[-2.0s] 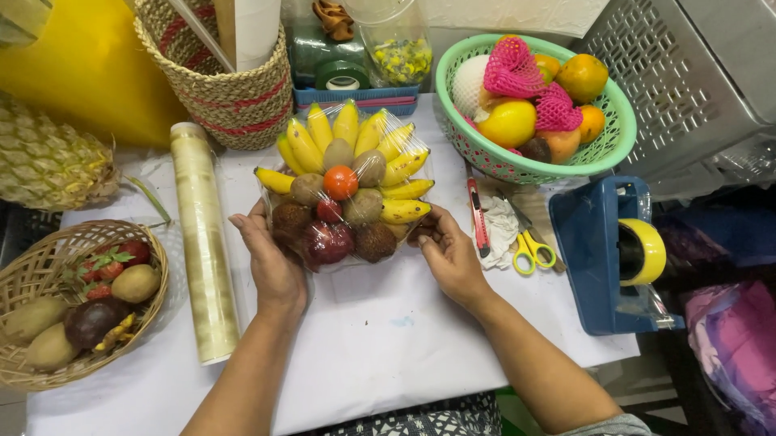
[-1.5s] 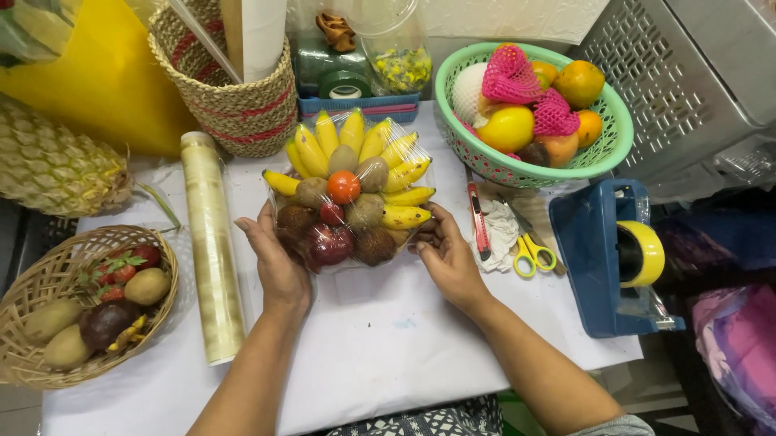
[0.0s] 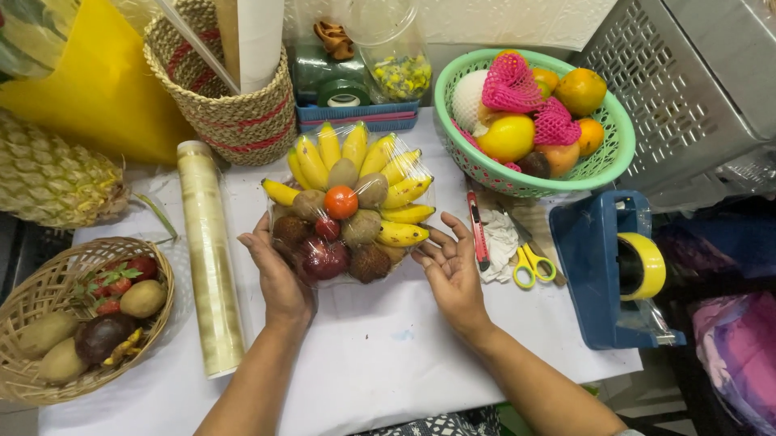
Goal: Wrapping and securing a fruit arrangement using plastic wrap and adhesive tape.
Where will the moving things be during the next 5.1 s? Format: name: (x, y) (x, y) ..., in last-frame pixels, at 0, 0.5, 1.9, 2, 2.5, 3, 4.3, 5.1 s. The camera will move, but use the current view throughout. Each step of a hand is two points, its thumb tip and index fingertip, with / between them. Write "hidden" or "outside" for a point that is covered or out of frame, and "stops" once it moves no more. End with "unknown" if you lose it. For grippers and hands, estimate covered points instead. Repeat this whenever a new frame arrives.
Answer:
strip of clear adhesive tape: hidden hidden (649, 312) (654, 308) (665, 336) stops
left hand: (237, 233)/(279, 198) (235, 231)/(280, 201) (231, 237)/(266, 210) stops
right hand: (425, 263)/(444, 215) (452, 243)/(468, 203) (657, 321)/(661, 319) (662, 319)/(668, 321) (667, 340)/(671, 343) (673, 345)/(671, 347) (661, 345)/(656, 345) (656, 344)/(652, 349)

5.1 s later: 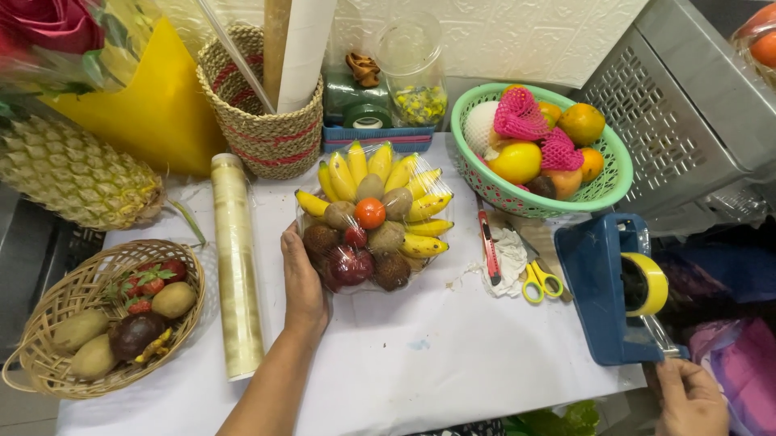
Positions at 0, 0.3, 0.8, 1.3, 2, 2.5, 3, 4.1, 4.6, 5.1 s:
strip of clear adhesive tape: (668, 352) (670, 353) (676, 362) (530, 276) (449, 226) (452, 229) (483, 222) hidden (454, 223) hidden
left hand: (284, 235)/(302, 216) (287, 234)/(301, 215) (288, 233)/(303, 216) (282, 243)/(289, 222) (270, 237)/(285, 206) (258, 239)/(293, 207) (259, 237)/(307, 205) stops
right hand: (662, 360)/(658, 365) (666, 360)/(669, 365) (681, 364)/(685, 374) (535, 283)/(534, 275) (443, 235)/(437, 222) (456, 232)/(452, 229) (489, 222)/(483, 220) (423, 236)/(429, 224) (462, 225)/(458, 219) (429, 225)/(423, 208)

